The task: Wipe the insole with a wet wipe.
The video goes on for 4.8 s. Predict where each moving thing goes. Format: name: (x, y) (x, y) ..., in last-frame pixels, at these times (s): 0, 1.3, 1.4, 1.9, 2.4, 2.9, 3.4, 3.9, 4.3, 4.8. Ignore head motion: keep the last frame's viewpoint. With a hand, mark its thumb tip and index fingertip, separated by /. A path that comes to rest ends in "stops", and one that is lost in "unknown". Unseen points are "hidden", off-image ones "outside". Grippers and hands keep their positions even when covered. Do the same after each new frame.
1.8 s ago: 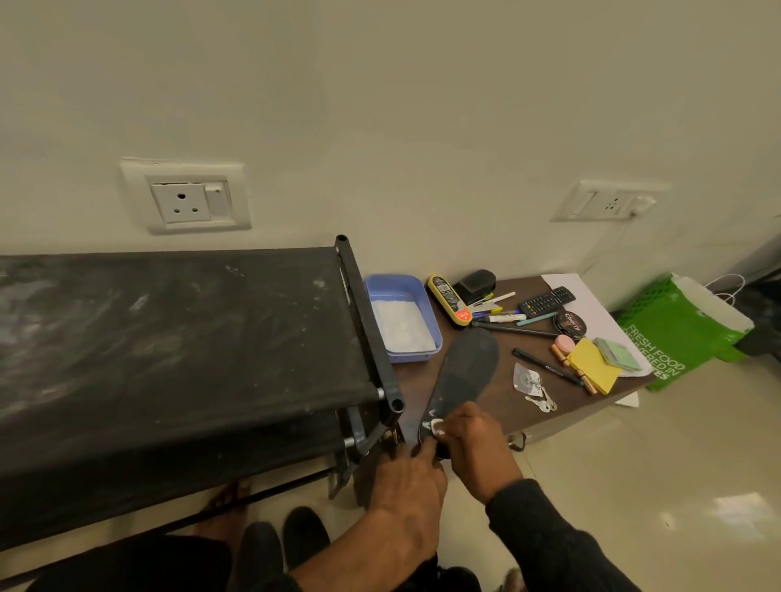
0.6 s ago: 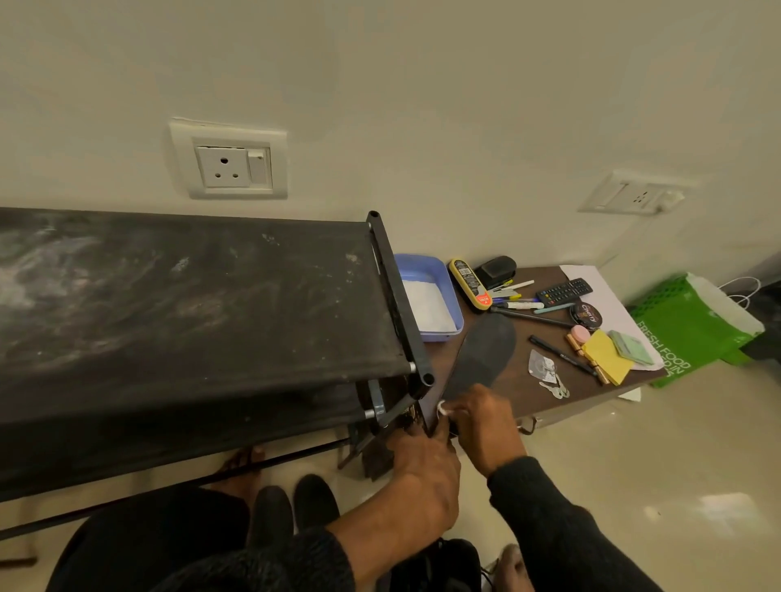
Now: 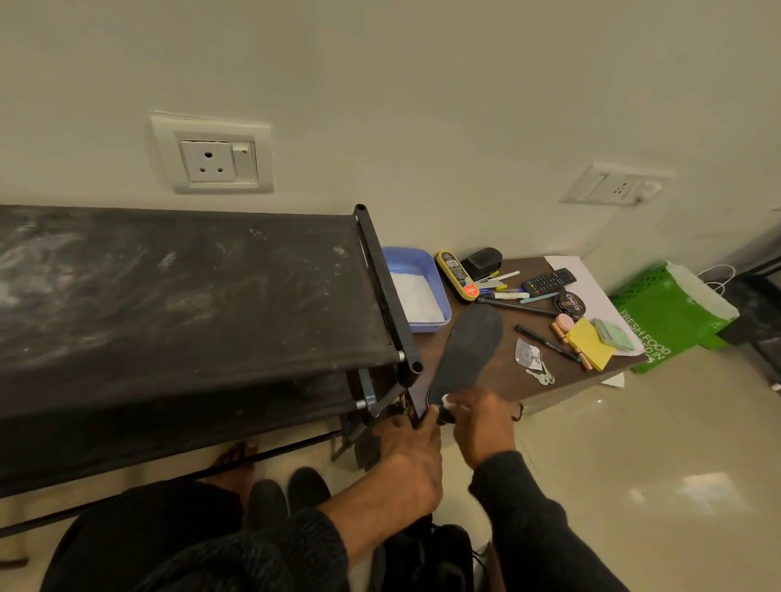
black insole: (465, 356) (466, 351) (464, 354) (465, 355) (465, 359) (472, 350) (469, 344) (471, 341) (465, 349) (463, 348)
crumpled white wet wipe: (448, 402) (432, 398) (435, 411) (470, 412) (482, 340) (491, 355) (490, 307) (469, 362) (489, 306) (485, 306)
left hand: (414, 496)/(433, 422) (425, 500)/(432, 428) (426, 496)/(431, 429) (448, 469)/(449, 422) (458, 463)/(446, 417) (461, 408)/(452, 398) (456, 414)/(462, 401) (450, 417)/(457, 398) (451, 418)/(455, 406) (456, 401)/(458, 398)
right hand: (459, 407)/(447, 403) (438, 401)/(432, 399) (442, 419)/(432, 416) (457, 423)/(445, 416) (484, 345)/(476, 340) (490, 365)/(480, 359) (487, 315)/(484, 307) (458, 384)/(457, 375) (490, 312)/(487, 307) (487, 318)/(483, 315)

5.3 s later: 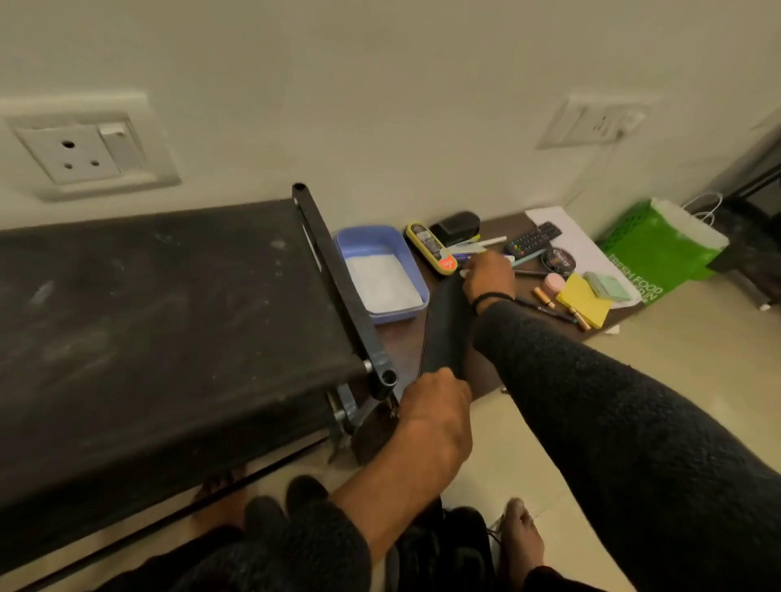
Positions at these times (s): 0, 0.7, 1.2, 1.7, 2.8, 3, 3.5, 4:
black insole: (447, 330) (448, 337) (448, 331) (452, 342) (410, 460) (405, 516) outside outside
crumpled white wet wipe: (465, 272) (462, 422) (489, 374) (441, 379) stops
left hand: (443, 426)/(452, 401) (441, 440)/(436, 422) (464, 399)/(422, 360) (471, 393)/(459, 387) outside outside unknown
right hand: (468, 273)/(470, 270) (464, 423)/(455, 423) (496, 380)/(491, 372) (494, 380)/(494, 376) (454, 481)/(444, 484) (461, 587)/(444, 564) unknown

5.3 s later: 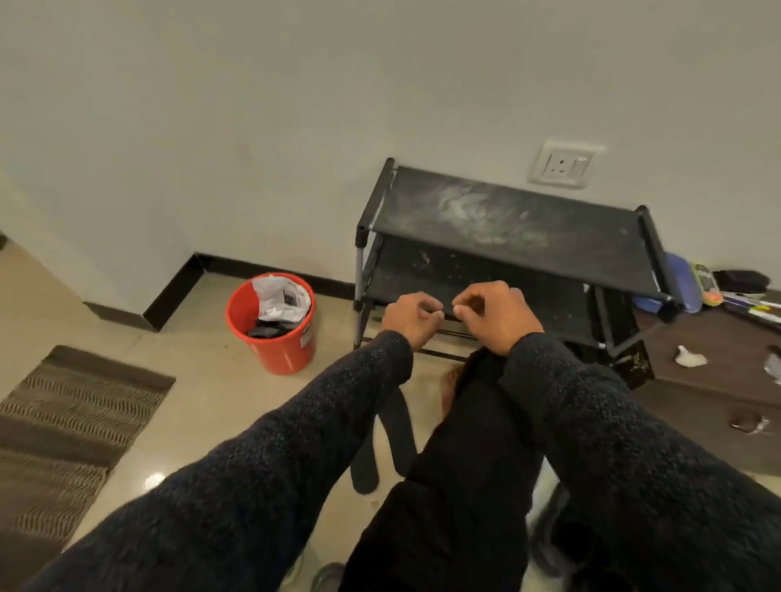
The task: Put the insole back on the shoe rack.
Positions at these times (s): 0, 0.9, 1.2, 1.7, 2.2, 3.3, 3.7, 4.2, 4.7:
black insole: (491, 455) (491, 455) (491, 455) (479, 437) (488, 432) (611, 407) (587, 353) (550, 303) (550, 305)
black insole: (525, 459) (525, 459) (525, 459) (513, 444) (514, 445) (656, 427) (648, 381) (622, 326) (608, 323)
left hand: (441, 317)/(441, 314) (574, 400)/(574, 397) (506, 451)/(507, 455) (474, 493)/(468, 484) (490, 483)/(480, 480) (612, 395)/(610, 397) (589, 358)/(583, 360) (547, 320)/(533, 315) (539, 322)/(531, 307)
right hand: (457, 310)/(452, 308) (602, 411)/(598, 412) (555, 447)/(564, 453) (523, 487)/(532, 493) (515, 490)/(523, 495) (687, 442)/(680, 433) (685, 414)/(684, 399) (652, 375)/(648, 357) (619, 359)/(619, 345)

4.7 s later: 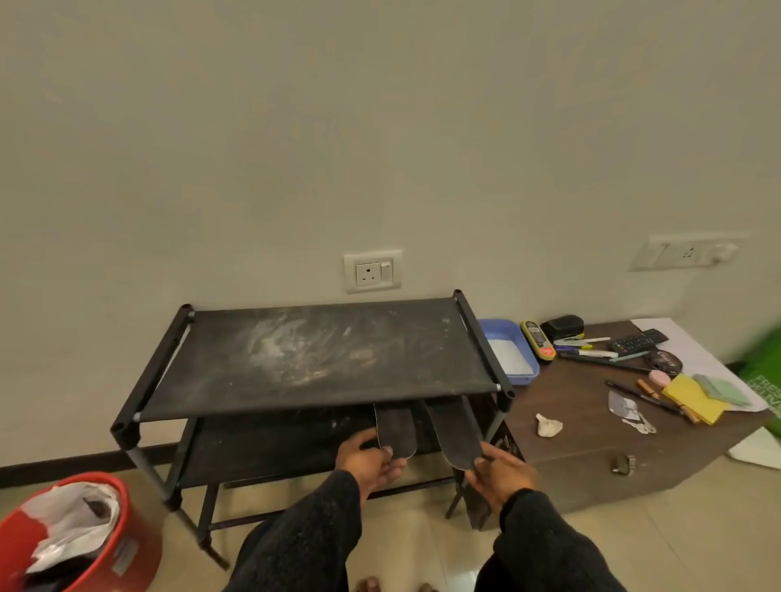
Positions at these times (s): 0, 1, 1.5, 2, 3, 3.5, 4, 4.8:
black insole: (455, 431) (447, 427) (444, 416) stops
left hand: (389, 453)/(380, 433) (394, 453)/(377, 446) (350, 460)/(336, 457) outside/(133, 587) outside outside outside outside
right hand: (477, 472)/(472, 453) (463, 446)/(469, 456) (442, 455)/(446, 455) (266, 489)/(261, 495) outside outside outside outside

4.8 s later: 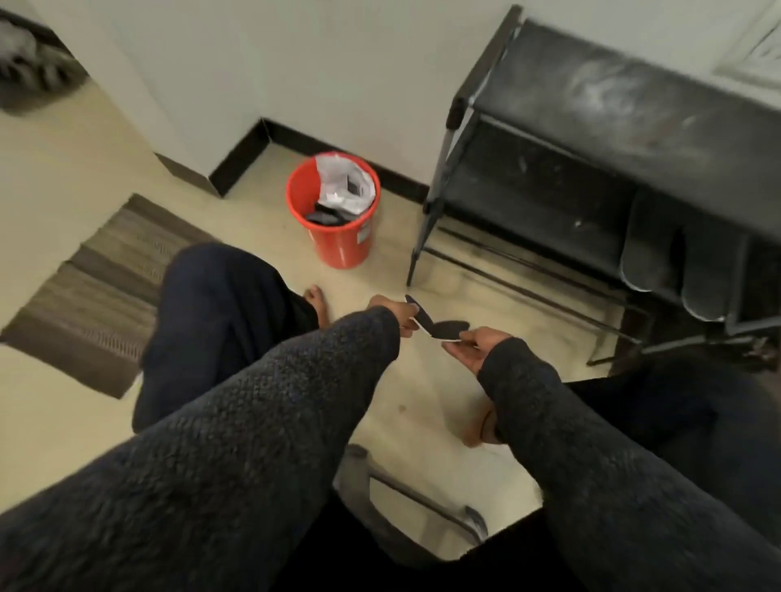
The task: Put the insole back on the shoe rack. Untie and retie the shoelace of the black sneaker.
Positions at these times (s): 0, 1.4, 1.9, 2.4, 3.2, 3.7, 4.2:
black insole: (420, 315) (501, 190) (494, 196) (476, 192) stops
black insole: (450, 330) (600, 216) (563, 213) (587, 222) stops
crumpled white wet wipe: outside outside outside outside outside outside (750, 119)
left hand: (414, 315)/(409, 325) (473, 206)/(472, 202) (474, 198)/(469, 195) (521, 242)/(516, 231) outside/(778, 334) outside (771, 122)/outside
right hand: (456, 339)/(454, 336) (577, 269)/(582, 253) (548, 244)/(551, 239) (589, 264)/(589, 265) outside outside outside

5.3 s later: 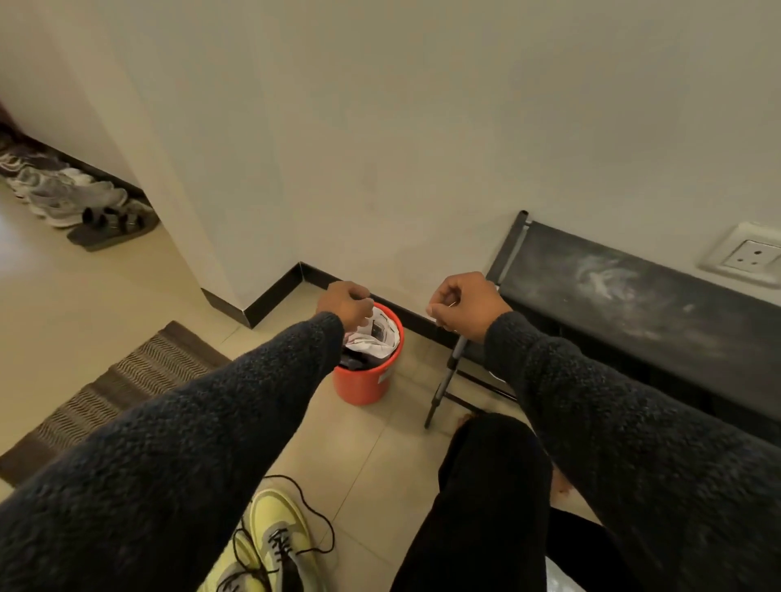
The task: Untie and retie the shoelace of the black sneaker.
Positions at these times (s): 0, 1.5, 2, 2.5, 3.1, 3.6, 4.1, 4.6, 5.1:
left hand: (369, 304)/(368, 299) outside outside outside outside outside outside outside outside
right hand: (432, 308)/(435, 310) outside outside outside outside outside outside outside outside

